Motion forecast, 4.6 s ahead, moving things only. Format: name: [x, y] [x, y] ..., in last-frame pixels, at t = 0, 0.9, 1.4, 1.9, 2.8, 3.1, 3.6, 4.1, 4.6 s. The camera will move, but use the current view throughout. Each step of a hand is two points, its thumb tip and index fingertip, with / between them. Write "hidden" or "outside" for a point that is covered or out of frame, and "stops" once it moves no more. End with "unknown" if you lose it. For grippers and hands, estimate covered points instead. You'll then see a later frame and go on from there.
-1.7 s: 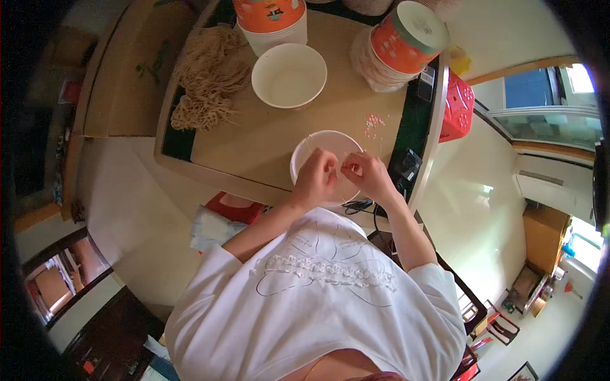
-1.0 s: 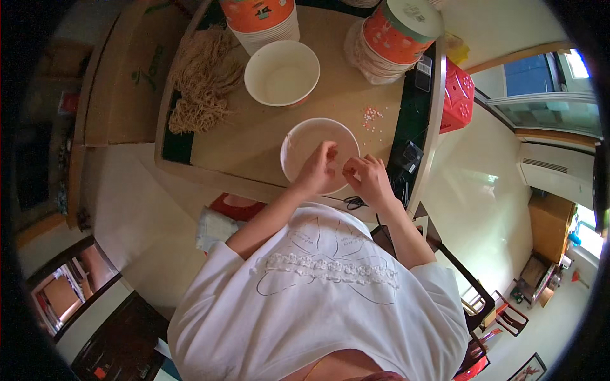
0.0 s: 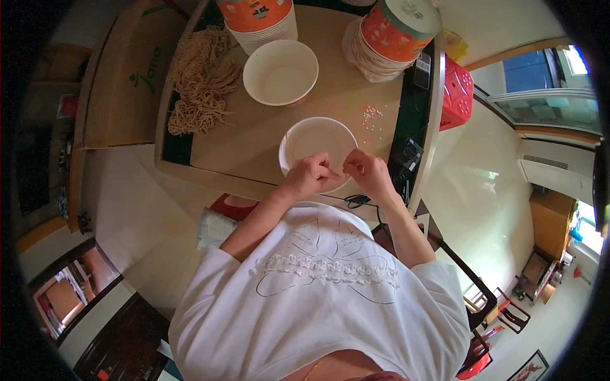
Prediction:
piece of twine: [339, 174] [345, 162] [334, 159] [336, 161] [335, 162] [335, 162] [332, 161] stops
left hand: [334, 181]/[337, 181] [344, 174]/[343, 170] [332, 160]/[336, 162] [332, 162]/[334, 162] [332, 163]/[335, 165] [329, 160]/[330, 163] [329, 164]/[329, 162] stops
right hand: [348, 166]/[347, 165] [350, 164]/[349, 161] [342, 168]/[340, 159] [345, 169]/[342, 160] [339, 166]/[341, 164] [340, 168]/[344, 158] [337, 166]/[339, 160] stops

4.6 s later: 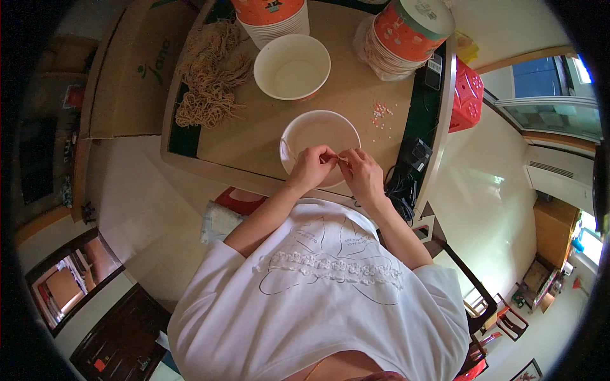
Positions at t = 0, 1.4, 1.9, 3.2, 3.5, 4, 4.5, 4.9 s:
orange paper bucket: [319, 148] [323, 149] [316, 166] outside [409, 6] [417, 14] [413, 24] [413, 24]
orange paper bucket: [292, 68] [292, 68] [292, 68] [292, 68] [292, 68] [292, 68] [305, 93] [304, 128]
piece of twine: [337, 157] [336, 158] [341, 177] [452, 40] hidden hidden hidden hidden
left hand: [335, 159]/[333, 158] [331, 159]/[329, 157] [336, 185]/[329, 186] [444, 61]/[447, 54] [409, 64]/[416, 58] [410, 85]/[417, 75] [306, 128]/[306, 125] [238, 125]/[238, 122]
right hand: [343, 163]/[345, 162] [344, 162]/[345, 160] [350, 172]/[353, 169] [459, 15]/[466, 5] [440, 23]/[442, 14] outside [385, 58]/[385, 38] [343, 124]/[344, 102]

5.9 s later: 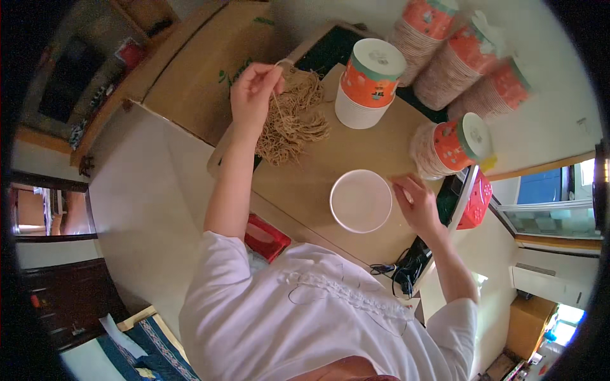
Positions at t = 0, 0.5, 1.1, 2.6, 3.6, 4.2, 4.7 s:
orange paper bucket: [361, 201] [361, 201] [355, 204] [361, 214] [327, 203] [333, 206] [340, 195]
piece of twine: [277, 88] [356, 219] [363, 245] [388, 203] [383, 230] [384, 231] [366, 214]
left hand: [280, 74]/[281, 77] [357, 228]/[354, 225] [341, 235]/[347, 232] [373, 209]/[374, 205] [343, 221]/[343, 213] [345, 222]/[349, 214] [361, 211]/[360, 212]
right hand: [398, 187]/[394, 178] [370, 209]/[358, 205] [378, 268]/[377, 268] [394, 200]/[394, 199] [351, 215]/[353, 209] [350, 217]/[356, 213] [369, 216]/[371, 212]

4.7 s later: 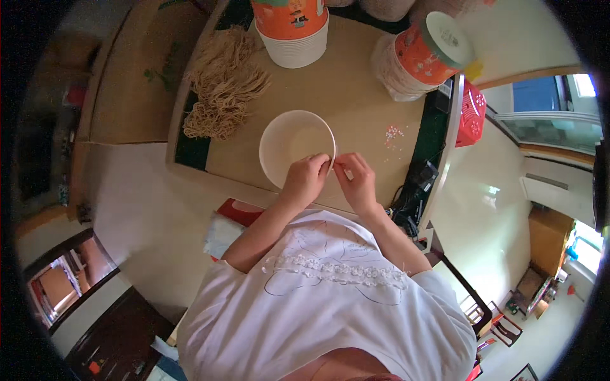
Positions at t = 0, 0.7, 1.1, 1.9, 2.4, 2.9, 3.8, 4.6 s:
orange paper bucket: [297, 150] [332, 152] [330, 150] [329, 149] [331, 147] [326, 149] stops
piece of twine: [333, 164] [350, 157] [354, 158] [351, 160] [349, 158] [350, 155] [345, 160] [343, 160]
left hand: [326, 161]/[326, 163] [349, 149]/[352, 152] [361, 170]/[354, 170] [346, 174]/[349, 166] [349, 155]/[351, 157] [345, 153]/[347, 154] [343, 156]/[347, 160] [339, 156]/[339, 158]
right hand: [336, 165]/[338, 160] [357, 154]/[358, 148] [357, 147]/[357, 147] [359, 152]/[358, 152] [358, 159]/[356, 155] [356, 163]/[351, 152] [350, 161]/[352, 159] [347, 164]/[350, 160]

